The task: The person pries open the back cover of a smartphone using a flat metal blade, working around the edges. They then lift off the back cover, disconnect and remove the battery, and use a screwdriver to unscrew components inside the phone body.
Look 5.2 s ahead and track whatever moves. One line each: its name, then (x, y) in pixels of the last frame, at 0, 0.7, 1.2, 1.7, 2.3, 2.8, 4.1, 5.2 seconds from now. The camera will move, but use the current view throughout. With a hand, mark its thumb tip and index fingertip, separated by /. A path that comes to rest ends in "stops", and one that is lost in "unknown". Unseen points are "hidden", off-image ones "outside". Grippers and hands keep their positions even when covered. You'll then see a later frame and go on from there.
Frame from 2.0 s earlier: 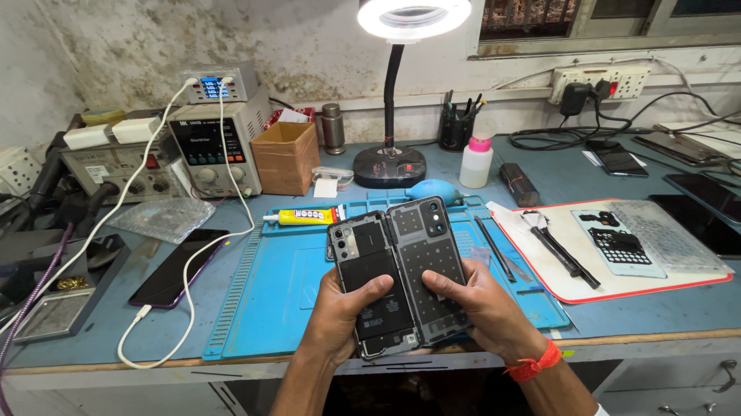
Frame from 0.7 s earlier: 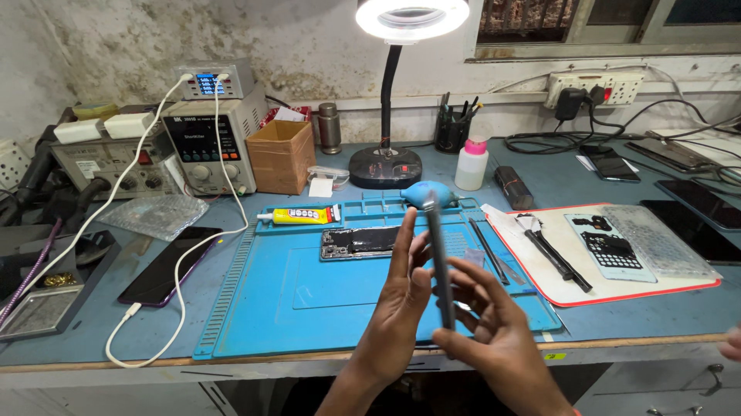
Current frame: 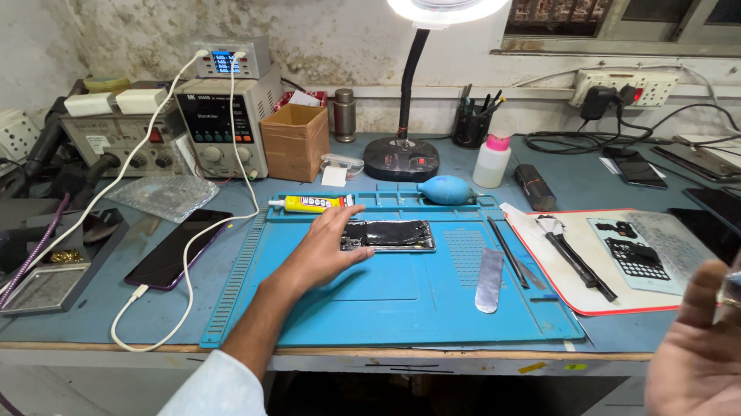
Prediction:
opened smartphone with black film flap: (388, 236) (388, 240) (396, 260) (422, 258) (398, 252) (388, 264) (404, 269) (404, 271)
flat metal blade: (489, 281) (489, 281) (489, 281) (489, 281) (503, 286) (500, 251) (504, 259) (529, 240)
left hand: (371, 255)/(360, 208) (373, 271)/(366, 211) (368, 296)/(369, 237) (427, 285)/(429, 232) (362, 244)/(376, 173) (312, 280)/(340, 247) (380, 307)/(379, 265) (384, 306)/(385, 262)
right hand: (710, 312)/outside (420, 296)/(421, 257) (427, 350)/(418, 300) (472, 316)/(474, 276) (501, 294)/(502, 252) (516, 232)/(531, 221) (539, 273)/(543, 261) (541, 260)/(544, 249)

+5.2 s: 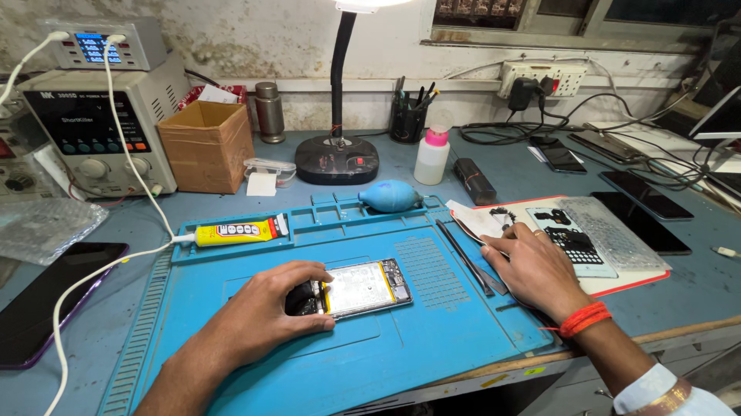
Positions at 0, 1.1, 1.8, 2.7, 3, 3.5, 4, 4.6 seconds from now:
flat metal blade: (474, 235) (500, 242) stops
thin metal pry tool with black grip: hidden hidden (534, 301) (534, 301) (532, 291) (578, 223) (467, 238) (444, 237)
left hand: (333, 327)/(331, 276) (340, 328)/(332, 277) (342, 336)/(340, 251) (342, 337)/(340, 242) (344, 338)/(341, 243) (335, 332)/(339, 256) outside/(295, 386) (336, 347)/(352, 255)
right hand: (486, 252)/(487, 241) (521, 310)/(536, 302) (563, 324)/(554, 300) (579, 333)/(551, 296) (570, 319)/(558, 303) (624, 282)/(589, 258) (509, 304)/(472, 277) (428, 265)/(419, 267)

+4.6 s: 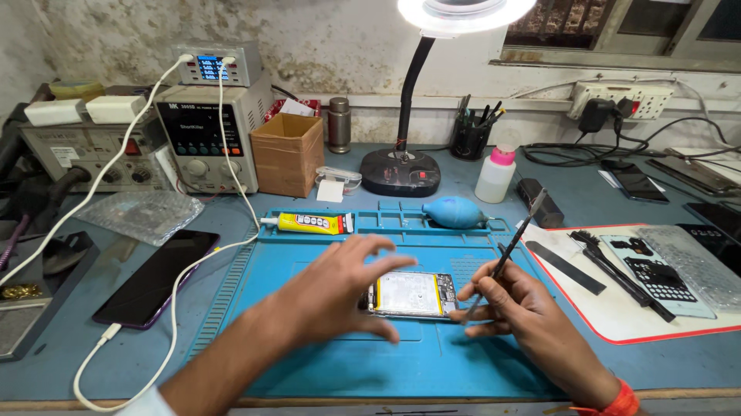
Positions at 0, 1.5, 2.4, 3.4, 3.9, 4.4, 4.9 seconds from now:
opened smartphone with black film flap: (405, 296) (405, 304) (408, 305) (394, 320) (391, 312) stops
white battery with yellow edges: (409, 294) (408, 304) (410, 304) (409, 290) (402, 262) (386, 244) (390, 244)
thin metal pry tool with black grip: (504, 257) (466, 301) (477, 396) (485, 378) (508, 346) (477, 320) (482, 311)
left hand: (389, 351)/(411, 265) (388, 345)/(405, 281) (395, 342)/(407, 289) (389, 309)/(397, 286) (380, 265)/(374, 261) (372, 234)/(365, 229) (374, 239)/(359, 204)
right hand: (485, 283)/(474, 283) (454, 321)/(447, 314) (460, 376)/(449, 360) (459, 350)/(444, 331) (455, 329)/(460, 316) (440, 328)/(440, 316) (444, 322)/(439, 308)

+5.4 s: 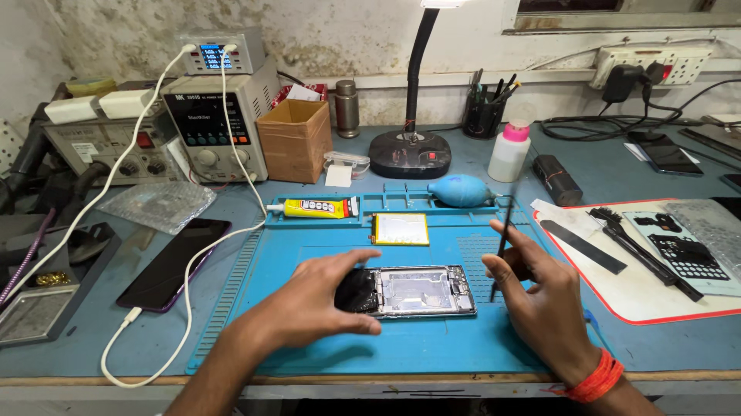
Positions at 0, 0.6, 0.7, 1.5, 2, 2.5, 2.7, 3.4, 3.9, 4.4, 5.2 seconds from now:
thin metal pry tool with black grip: (502, 243) (500, 262) (499, 260) (485, 241) stops
left hand: (375, 331)/(375, 254) (376, 332)/(370, 270) (378, 332)/(371, 265) (381, 333)/(369, 265) (381, 334)/(366, 269) (383, 334)/(364, 270) (382, 333)/(363, 271) (381, 334)/(362, 270) (377, 336)/(364, 258) (370, 337)/(360, 267) (372, 336)/(364, 265)
right hand: (487, 264)/(494, 226) (493, 290)/(494, 266) (470, 291)/(462, 269) (409, 286)/(396, 279) (398, 287)/(381, 277) (399, 295)/(391, 291) (410, 290)/(392, 297) (398, 296)/(390, 288) (470, 289)/(457, 258) (467, 289)/(461, 268) (457, 272)/(464, 262)

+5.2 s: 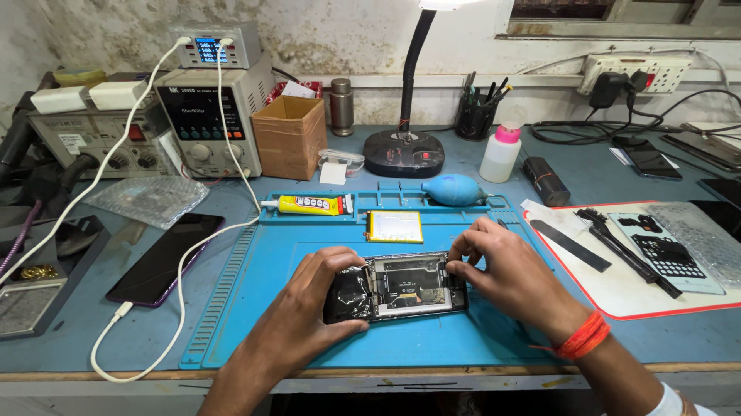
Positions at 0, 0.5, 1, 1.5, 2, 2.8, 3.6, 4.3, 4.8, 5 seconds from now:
opened smartphone with black film flap: (397, 288) (399, 288) (398, 288) (399, 287) (399, 290) (382, 291) (383, 298) (390, 299) stops
black flex cable: (411, 282) (411, 282) (411, 282) (411, 282) (411, 282) (411, 282) (404, 291) (399, 299) (409, 292) (412, 290)
right hand: (449, 270)/(455, 260) (466, 283)/(460, 268) (460, 290)/(459, 277) (455, 287)/(462, 276) (458, 290)/(463, 282) (405, 304)/(383, 278) (394, 294)/(379, 288) (397, 290)/(385, 284) (402, 281)/(399, 272) (406, 280)/(402, 270)

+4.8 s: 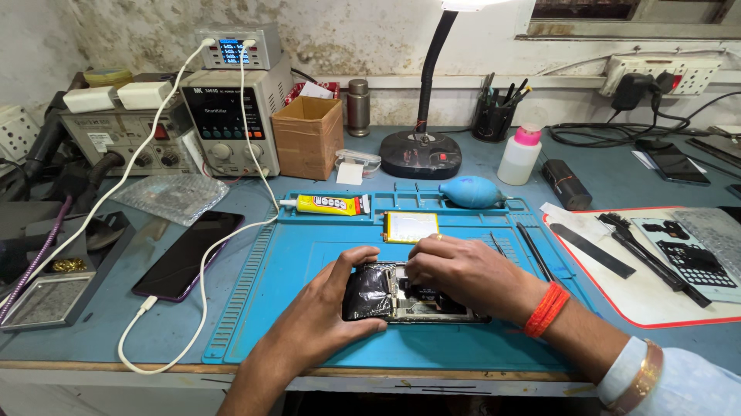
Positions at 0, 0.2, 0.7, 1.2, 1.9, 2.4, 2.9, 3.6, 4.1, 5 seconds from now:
black flex cable: (426, 294) (428, 292) (433, 290) (438, 285) (456, 270) (461, 264) (461, 263) (458, 272) (474, 252) (456, 219)
left hand: (385, 331)/(372, 250) (384, 331)/(371, 253) (386, 330)/(373, 257) (386, 329)/(373, 263) (385, 329)/(373, 267) (384, 328)/(372, 268) (383, 329)/(373, 269) (385, 328)/(373, 276) (387, 327)/(375, 275) (386, 330)/(375, 257)
right hand: (417, 283)/(415, 273) (422, 281)/(418, 271) (435, 271)/(430, 260) (445, 262)/(441, 252) (457, 248)/(464, 242) (464, 243)/(473, 238) (462, 242)/(468, 236) (457, 279)/(455, 280) (473, 244)/(472, 256) (460, 242)/(459, 215)

